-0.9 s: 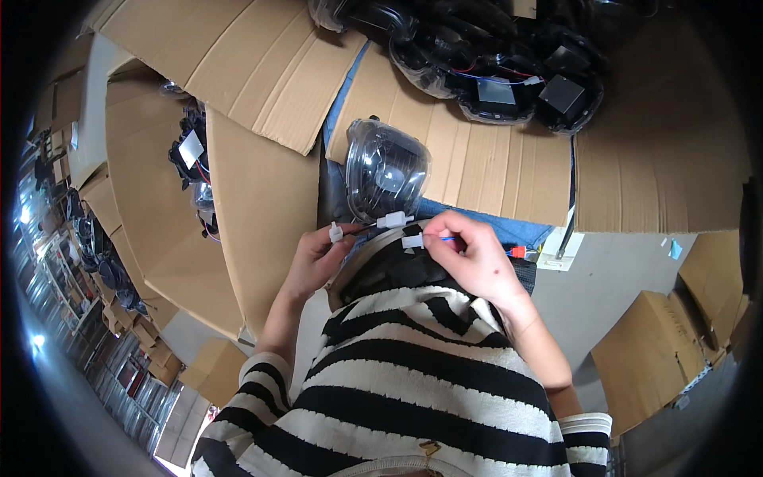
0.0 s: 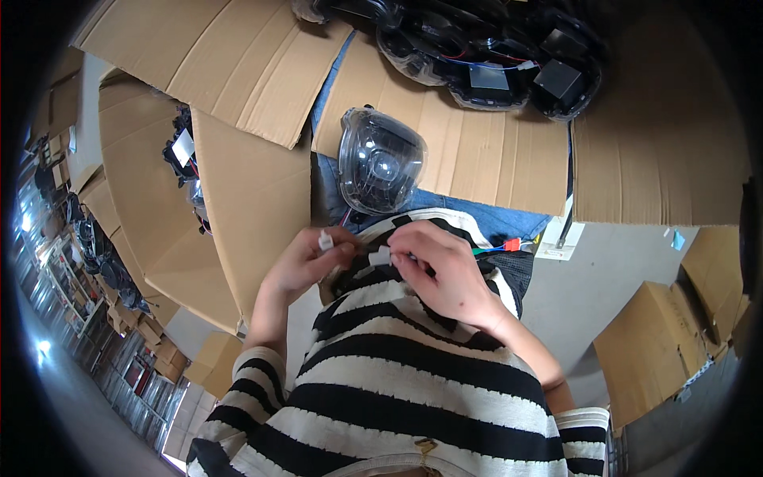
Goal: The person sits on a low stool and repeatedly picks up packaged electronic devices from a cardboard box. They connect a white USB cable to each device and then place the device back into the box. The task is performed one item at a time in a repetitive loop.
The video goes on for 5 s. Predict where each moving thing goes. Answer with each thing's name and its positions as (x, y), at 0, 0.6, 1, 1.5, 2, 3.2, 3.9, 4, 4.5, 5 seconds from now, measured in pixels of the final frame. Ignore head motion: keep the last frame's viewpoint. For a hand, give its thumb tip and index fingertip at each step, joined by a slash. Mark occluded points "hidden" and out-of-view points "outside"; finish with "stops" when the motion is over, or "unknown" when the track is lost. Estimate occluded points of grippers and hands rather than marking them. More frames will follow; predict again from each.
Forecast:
black lamp with clear lens and wires: (381, 162) (389, 142) (396, 146) (401, 143) (145, 222) hidden hidden hidden hidden hidden
black lamp with clear lens and wires: (417, 50) (417, 50) (417, 50) (417, 50) (417, 50) (416, 52) (446, 115) (449, 118) (442, 108) (443, 101)
test cable with white connector: (403, 255) (414, 257) (426, 254) (422, 249) (488, 249) (509, 249) (496, 241) (498, 243) (506, 250) (505, 264)
left hand: (353, 251)/(361, 253) (376, 263)/(373, 252) (361, 254)/(362, 274) (370, 248)/(365, 266) (49, 276)/(52, 273) (451, 68)/(453, 62) (461, 142)/(475, 103) (461, 142)/(474, 104) (450, 171)/(457, 162) (449, 162)/(446, 159)
right hand: (401, 261)/(399, 251) (412, 241)/(410, 237) (422, 261)/(422, 253) (427, 254)/(427, 248) (485, 253)/(483, 253) (497, 249)/(497, 246) (494, 243)/(492, 242) (496, 244)/(493, 243) (505, 251)/(501, 251) (503, 268)/(501, 266)

